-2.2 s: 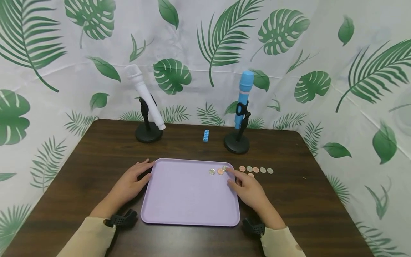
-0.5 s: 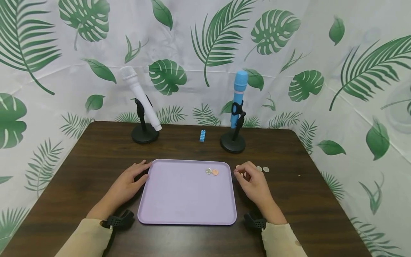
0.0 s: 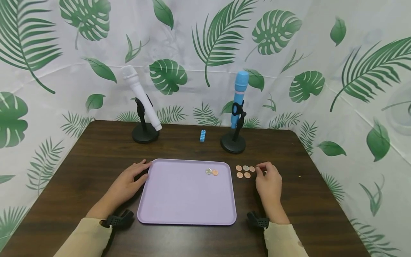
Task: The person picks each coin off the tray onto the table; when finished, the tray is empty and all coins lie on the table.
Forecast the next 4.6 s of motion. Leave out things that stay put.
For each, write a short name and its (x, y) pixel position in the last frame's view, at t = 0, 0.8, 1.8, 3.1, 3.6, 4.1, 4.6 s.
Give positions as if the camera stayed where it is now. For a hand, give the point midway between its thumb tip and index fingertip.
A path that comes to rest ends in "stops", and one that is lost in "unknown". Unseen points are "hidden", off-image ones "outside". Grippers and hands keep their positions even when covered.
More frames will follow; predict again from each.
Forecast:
copper coin: (215, 172) (215, 172) (215, 172) hidden (219, 186) (225, 178) hidden
right hand: (259, 168) (260, 172) (258, 174) (220, 184) (220, 187) (223, 179) (267, 166)

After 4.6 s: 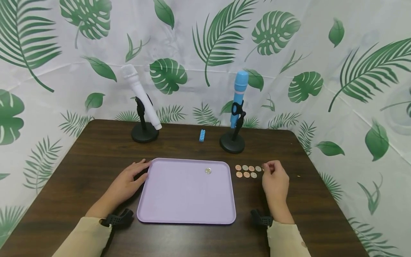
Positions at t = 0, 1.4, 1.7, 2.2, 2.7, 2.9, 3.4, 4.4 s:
silver coin: (208, 171) (208, 171) (208, 171) (208, 171) (208, 171) (208, 171) (212, 182) (215, 188)
right hand: (266, 165) (266, 176) (264, 176) (267, 170) (228, 171) (215, 174) (213, 185) (216, 191)

